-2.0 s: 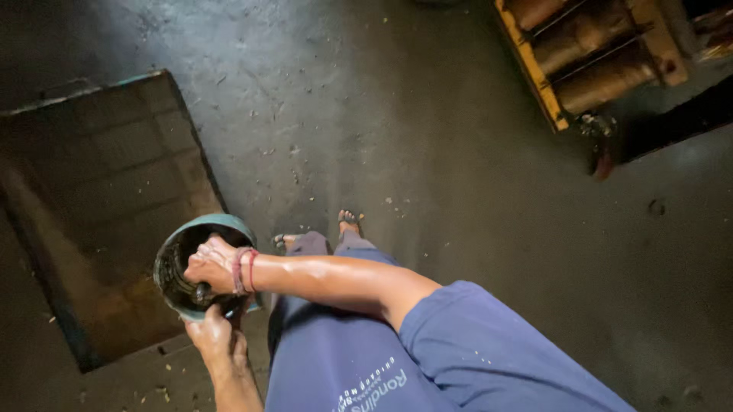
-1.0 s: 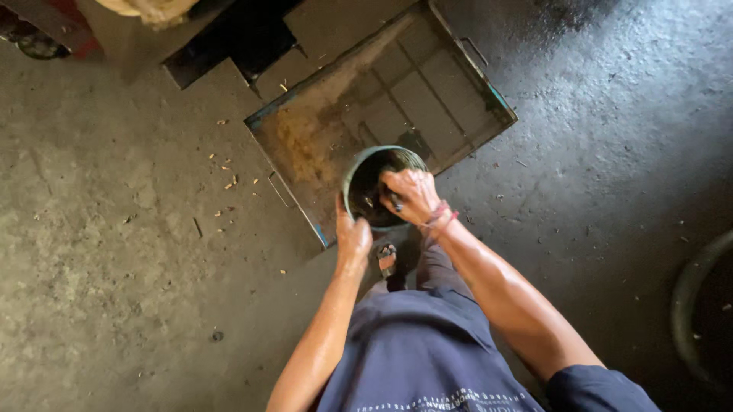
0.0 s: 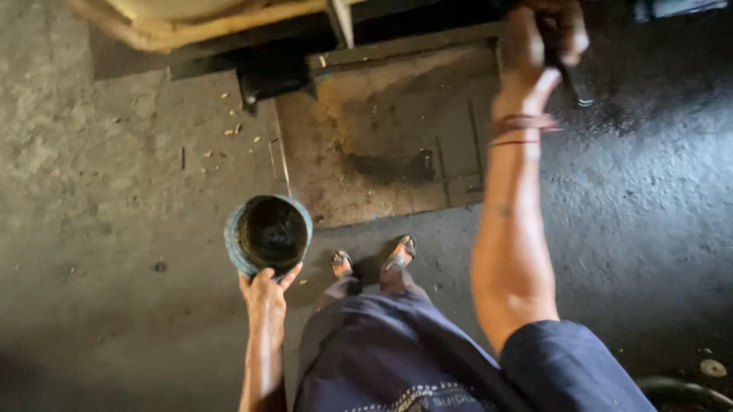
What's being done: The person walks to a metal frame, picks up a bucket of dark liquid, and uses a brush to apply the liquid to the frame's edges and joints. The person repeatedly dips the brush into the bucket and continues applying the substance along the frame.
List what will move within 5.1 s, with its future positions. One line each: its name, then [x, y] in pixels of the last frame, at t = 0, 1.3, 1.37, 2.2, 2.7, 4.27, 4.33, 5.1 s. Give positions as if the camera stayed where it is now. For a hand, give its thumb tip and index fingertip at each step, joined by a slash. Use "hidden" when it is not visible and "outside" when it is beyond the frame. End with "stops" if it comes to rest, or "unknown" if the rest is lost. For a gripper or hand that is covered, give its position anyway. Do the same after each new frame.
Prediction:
small blue bucket: [269, 236] [222, 215] [224, 213] [271, 173] [247, 197] [343, 234] [287, 179] [212, 148]
black-handled paintbrush: [561, 59] [352, 88] [312, 102] [297, 149] [280, 83] [347, 249] [299, 148] [292, 152]
left hand: [271, 268]/[247, 247] [206, 249]/[191, 215] [207, 245]/[190, 211] [248, 208]/[229, 169] [230, 234]/[213, 199] [298, 237]/[299, 198] [252, 204]/[245, 168] [182, 181]/[185, 144]
right hand: [466, 14]/[471, 6] [298, 58]/[302, 55] [267, 62]/[276, 57] [269, 142]/[273, 127] [238, 66]/[249, 56] [251, 109]/[258, 83] [238, 132]/[241, 107] [214, 117]/[229, 109]

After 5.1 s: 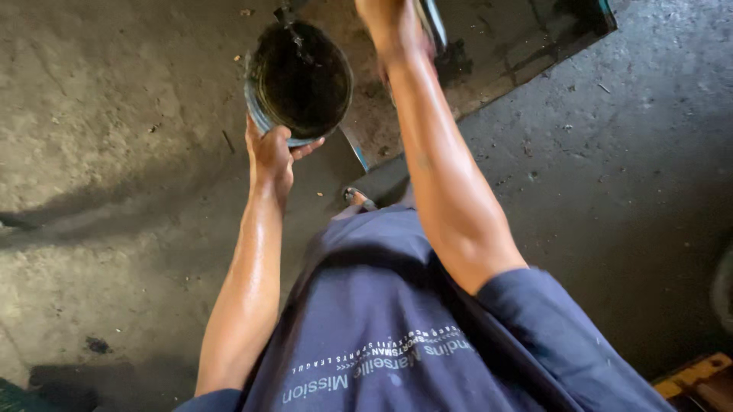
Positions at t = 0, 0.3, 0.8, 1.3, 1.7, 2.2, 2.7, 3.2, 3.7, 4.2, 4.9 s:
small blue bucket: [299, 82] [286, 119] [282, 147] [287, 149] [298, 144] [295, 167] [317, 135] [346, 85] [346, 79] [348, 125] [324, 135]
black-handled paintbrush: [428, 21] outside [339, 1] outside outside outside outside [344, 98] outside outside outside
left hand: [285, 132]/[268, 90] [278, 167]/[265, 130] [277, 188]/[258, 157] [283, 191]/[264, 161] [291, 182]/[272, 151] [288, 201]/[266, 169] [308, 175]/[284, 141] [326, 123]/[303, 83] [332, 126]/[313, 85] [342, 159]/[324, 129] [323, 174]/[301, 147]
right hand: [318, 12]/outside outside outside outside outside outside outside [357, 87]/[357, 77] outside outside outside

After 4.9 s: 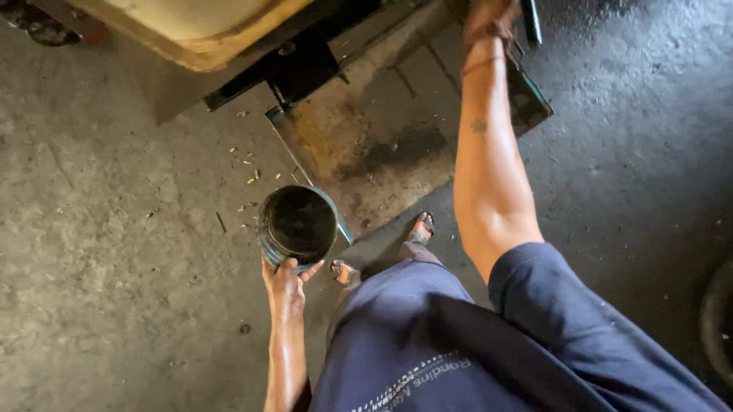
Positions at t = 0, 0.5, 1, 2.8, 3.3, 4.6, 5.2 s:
small blue bucket: [298, 227] [322, 215] [318, 226] [385, 185] [389, 186] [451, 154] [540, 65]
black-handled paintbrush: [530, 18] [444, 30] [403, 61] outside outside outside [550, 77]
left hand: [296, 261]/[278, 237] [319, 254]/[304, 228] [311, 265]/[288, 233] [392, 216]/[366, 196] [391, 219]/[371, 196] [449, 186]/[425, 157] [532, 99]/[503, 70]
right hand: outside outside [334, 40]/[349, 25] outside outside outside [538, 81]/[538, 58]

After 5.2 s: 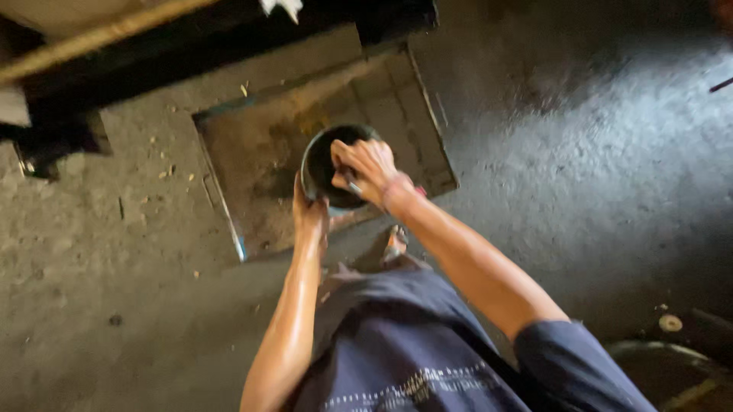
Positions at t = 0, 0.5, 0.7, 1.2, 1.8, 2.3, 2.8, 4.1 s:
small blue bucket: [341, 168] [335, 168] [327, 187] [310, 197] [307, 199] [322, 185] [329, 191] [319, 205]
black-handled paintbrush: [348, 181] [387, 106] [313, 92] [465, 25] [542, 9] [540, 1] outside hidden
left hand: [325, 197]/[308, 164] [322, 205]/[315, 171] [313, 219]/[305, 186] [301, 233]/[288, 202] [300, 228]/[284, 201] [309, 218]/[295, 186] [314, 224]/[300, 190] [303, 236]/[289, 203]
right hand: [336, 182]/[340, 161] [376, 74]/[396, 52] [344, 18]/[356, 5] [435, 1]/outside outside outside outside unknown

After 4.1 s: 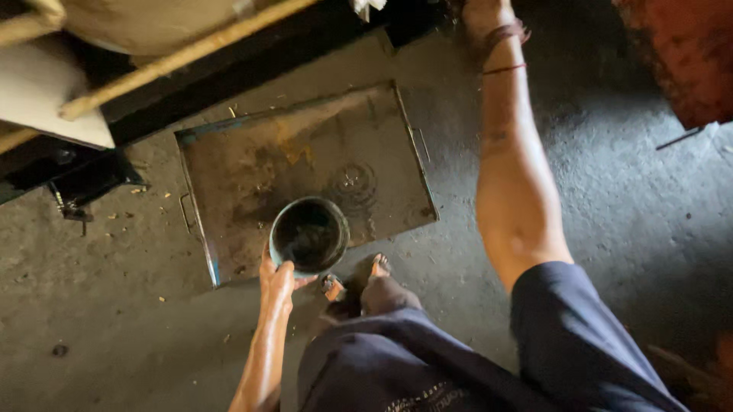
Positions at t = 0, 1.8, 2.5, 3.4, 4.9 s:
small blue bucket: [309, 237] [345, 215] [341, 218] [342, 207] [165, 307]
black-handled paintbrush: hidden outside outside [381, 164] hidden
left hand: [291, 267]/[278, 233] [349, 246]/[323, 230] [341, 253]/[318, 231] [341, 238]/[305, 226] [178, 336]/[166, 320]

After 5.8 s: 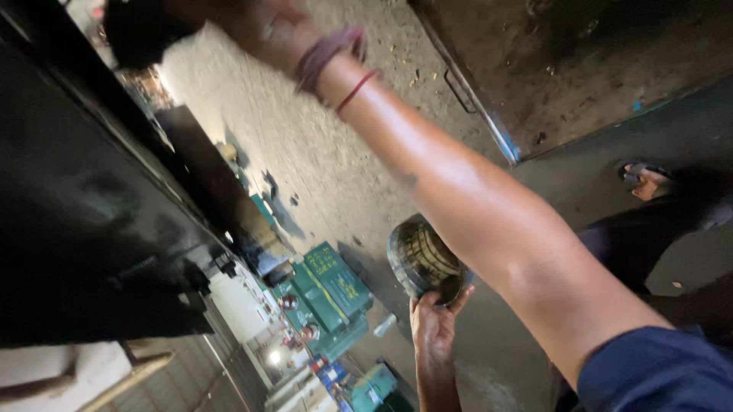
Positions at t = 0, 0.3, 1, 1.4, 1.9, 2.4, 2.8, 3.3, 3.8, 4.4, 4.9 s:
small blue bucket: [427, 261] [411, 261] [447, 245] [419, 259] [424, 208] [396, 208] [403, 239] [403, 255] [401, 223] [389, 208] [381, 224]
black-handled paintbrush: [155, 23] outside [241, 50] [275, 86] [411, 233] [351, 211] [340, 231] [302, 151] [405, 235] [412, 231] [358, 231]
left hand: [438, 295]/[432, 273] [438, 281]/[434, 261] [438, 285]/[433, 268] [428, 293]/[423, 271] [420, 243]/[412, 220] [398, 246]/[386, 223] [407, 272]/[398, 250] [409, 287]/[405, 266] [398, 259]/[388, 232] [387, 238]/[386, 212] [381, 247]/[377, 227]
right hand: [180, 17]/[178, 3] outside [225, 59]/[210, 53] [243, 119]/[247, 110] [400, 229]/[401, 215] [331, 216]/[338, 215] [283, 207]/[296, 201] [264, 183]/[279, 164] [356, 228]/[368, 215] [380, 232]/[386, 222] [293, 208]/[309, 202]

